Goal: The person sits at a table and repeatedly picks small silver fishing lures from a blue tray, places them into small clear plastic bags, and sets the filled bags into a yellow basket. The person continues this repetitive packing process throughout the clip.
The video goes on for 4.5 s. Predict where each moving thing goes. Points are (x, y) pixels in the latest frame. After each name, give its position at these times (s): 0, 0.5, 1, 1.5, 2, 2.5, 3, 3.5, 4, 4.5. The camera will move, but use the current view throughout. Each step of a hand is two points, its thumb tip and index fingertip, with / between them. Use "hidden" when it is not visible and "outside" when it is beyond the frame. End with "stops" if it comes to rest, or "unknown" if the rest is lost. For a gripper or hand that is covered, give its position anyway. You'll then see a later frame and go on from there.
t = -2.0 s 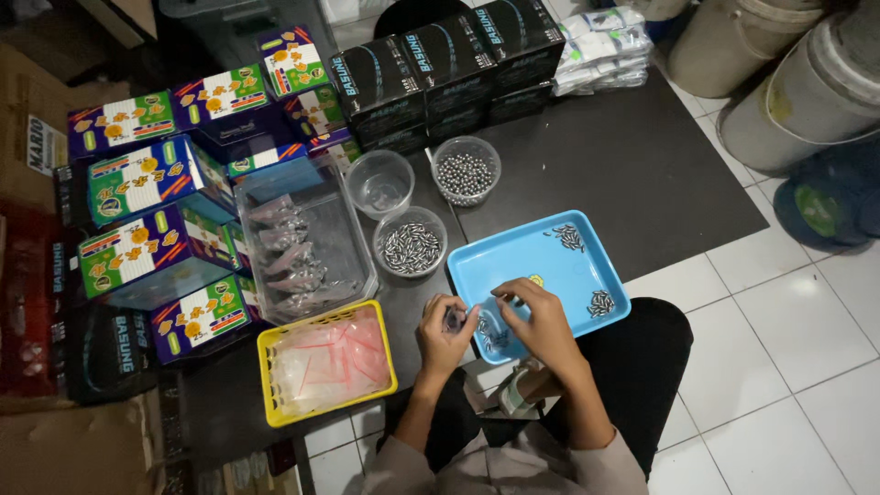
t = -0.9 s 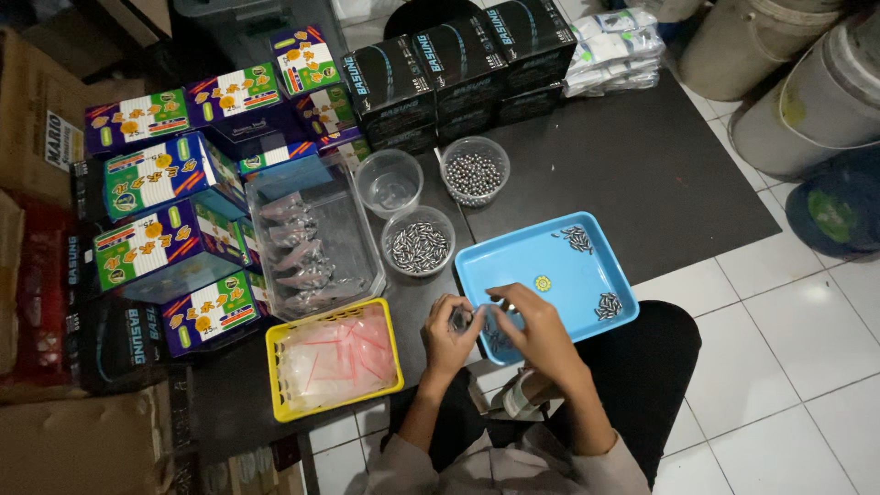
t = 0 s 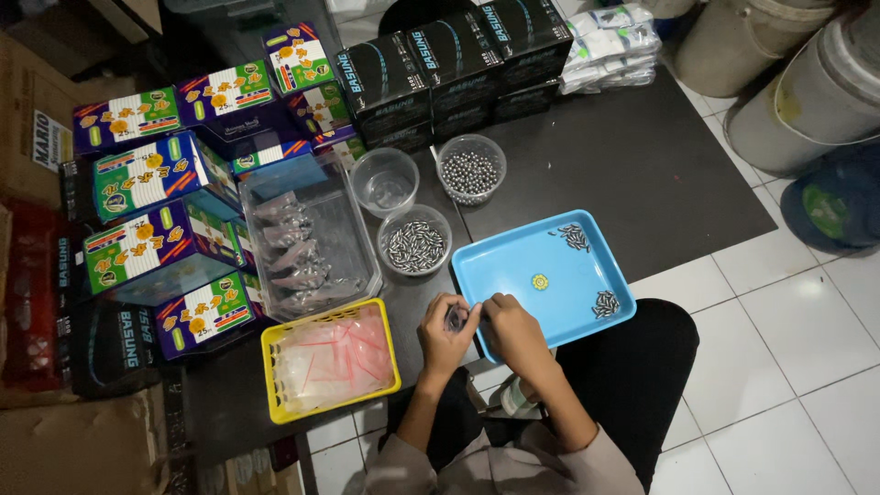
right hand: (486, 324)/(486, 318) (455, 327)/(451, 313) (486, 321)/(486, 311) (465, 319)/(466, 313) (482, 320)/(480, 308) (464, 312)/(466, 305) (502, 337)/(498, 321) (494, 336)/(493, 321) (488, 302)/(484, 295) (490, 338)/(490, 326)

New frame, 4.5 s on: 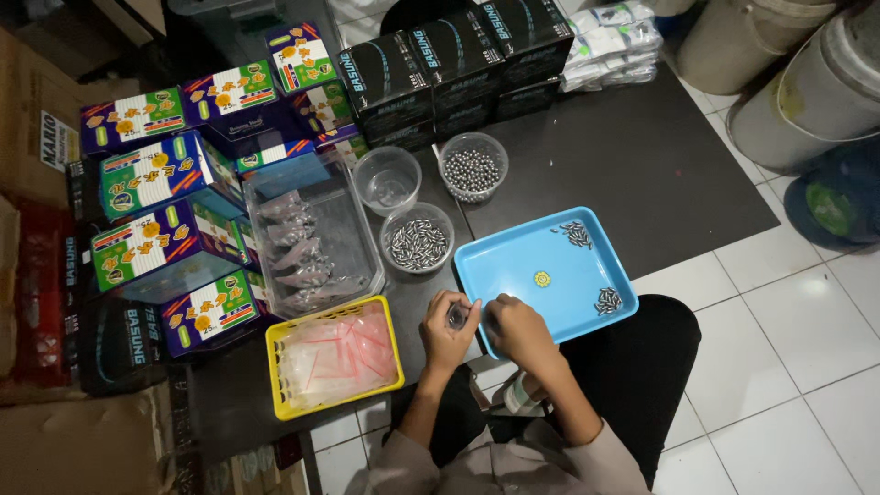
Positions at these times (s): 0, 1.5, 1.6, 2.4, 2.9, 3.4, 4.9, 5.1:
right hand: (491, 334)/(492, 322) (498, 344)/(495, 332) (501, 348)/(494, 331) (468, 324)/(471, 314) (525, 336)/(514, 318) (497, 324)/(500, 318) (501, 325)/(503, 317) (498, 338)/(502, 331)

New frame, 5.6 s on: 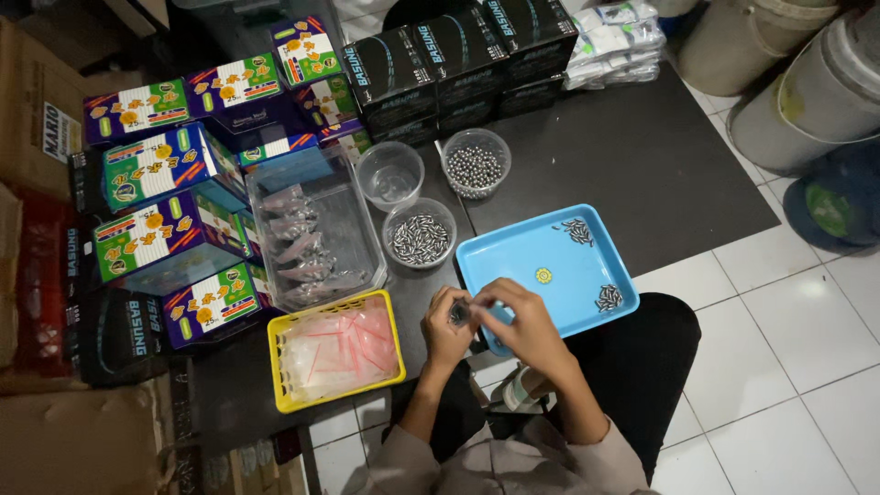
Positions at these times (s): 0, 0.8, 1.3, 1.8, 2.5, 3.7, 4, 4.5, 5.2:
left hand: (479, 302)/(469, 304) (482, 298)/(469, 308) (482, 297)/(469, 308) (482, 306)/(469, 305) (481, 299)/(472, 306) (479, 305)/(470, 287) stops
right hand: (470, 311)/(472, 307) (511, 341)/(510, 330) (507, 335)/(507, 326) (473, 315)/(472, 307) (485, 316)/(481, 306) (475, 313)/(476, 309) (513, 336)/(507, 326) (480, 316)/(478, 312) (501, 342)/(499, 330)

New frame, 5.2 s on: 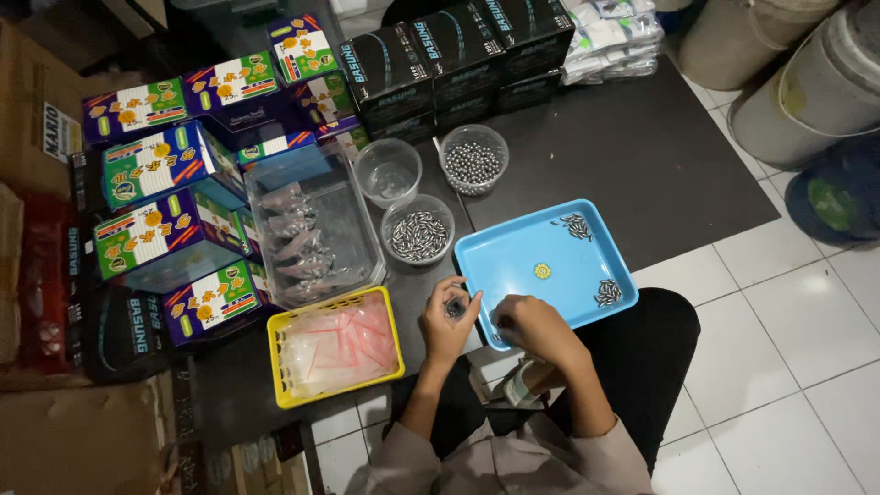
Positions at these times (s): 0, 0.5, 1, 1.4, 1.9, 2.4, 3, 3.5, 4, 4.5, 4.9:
small clear plastic zip bag: (454, 305) (454, 308) (454, 308) (452, 308) (455, 306) (453, 306) (453, 309) (454, 309) (455, 310) (461, 310) (491, 318)
bunch of small silver fishing lures: hidden hidden (501, 327) hidden hidden hidden (497, 314) (477, 313) (455, 311) hidden hidden
left hand: (479, 293)/(465, 282) (474, 300)/(463, 283) (478, 296)/(465, 283) (476, 294)/(462, 283) (479, 295)/(465, 282) (478, 294)/(463, 282) (478, 296)/(464, 285) (477, 296)/(463, 285) (472, 306)/(464, 286) (483, 301)/(456, 282) (496, 324)/(470, 284)
right hand: (500, 335)/(498, 324) (477, 316)/(477, 309) (499, 336)/(498, 319) (484, 310)/(486, 304) (499, 334)/(494, 318) (496, 340)/(493, 322) (494, 325)/(490, 309) (485, 312)/(482, 303) (465, 303)/(466, 301) (485, 314)/(483, 308) (500, 322)/(496, 307)

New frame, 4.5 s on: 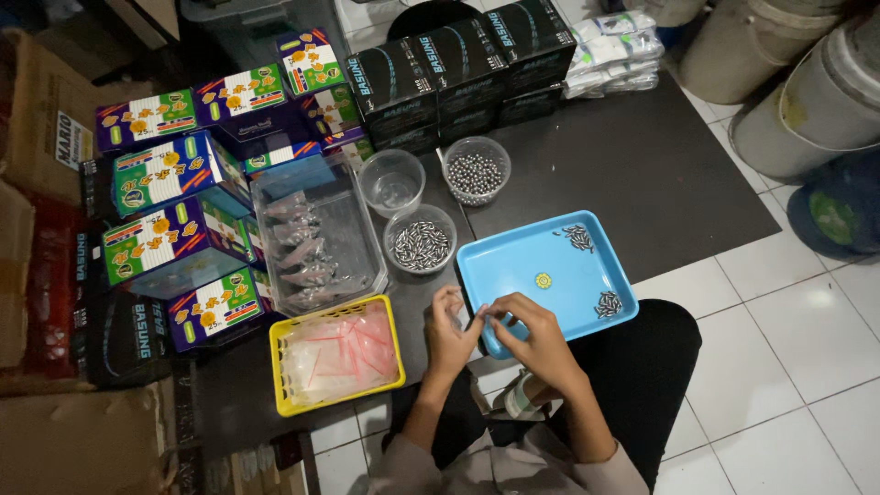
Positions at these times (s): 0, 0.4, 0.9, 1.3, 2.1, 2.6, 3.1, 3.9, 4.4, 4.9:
small clear plastic zip bag: (465, 318) (494, 326) (510, 319) (521, 326) (525, 324) (525, 325) stops
left hand: (487, 309)/(460, 289) (499, 332)/(473, 291) (510, 323)/(508, 296) (525, 320)/(525, 320) (520, 320)/(520, 320) (521, 321)/(523, 322) (524, 323)/(521, 326) (507, 330)/(507, 331) (510, 327)/(511, 325) (517, 323)/(523, 324)
right hand: (488, 322)/(486, 316) (503, 330)/(500, 315) (530, 316)/(527, 314) (534, 319)/(531, 320) (536, 317)/(533, 318) (532, 316)/(528, 322) (532, 320)/(531, 325) (543, 315)/(541, 325) (533, 325)/(532, 324) (533, 325)/(531, 324)

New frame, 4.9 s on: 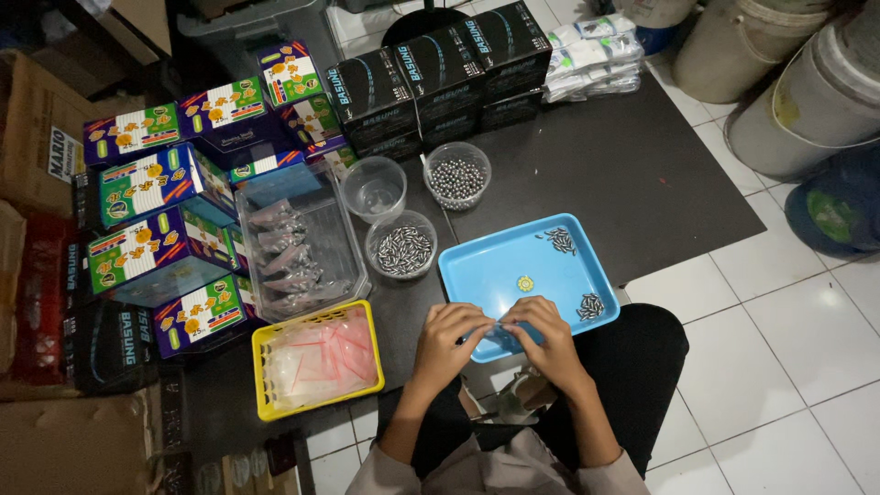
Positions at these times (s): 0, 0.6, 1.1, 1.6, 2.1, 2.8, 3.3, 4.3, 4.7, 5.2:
small clear plastic zip bag: (498, 331) (501, 329) (501, 330) (500, 331) (496, 336) (439, 335) (295, 265) (317, 276) stops
left hand: (488, 324)/(494, 324) (494, 325)/(498, 324) (492, 325)/(498, 327) (496, 326)/(498, 331) (488, 328)/(485, 334) (423, 334)/(424, 328) (302, 298)/(297, 291) (319, 293)/(316, 290) (314, 291)/(307, 265) (306, 276)/(303, 279)
right hand: (504, 325)/(502, 324) (508, 323)/(504, 325) (506, 323)/(502, 325) (506, 324)/(502, 329) (502, 330)/(504, 330) (451, 331)/(456, 327) (291, 254)/(293, 248) (328, 275)/(314, 268) (349, 282)/(335, 271) (352, 287)/(355, 278)

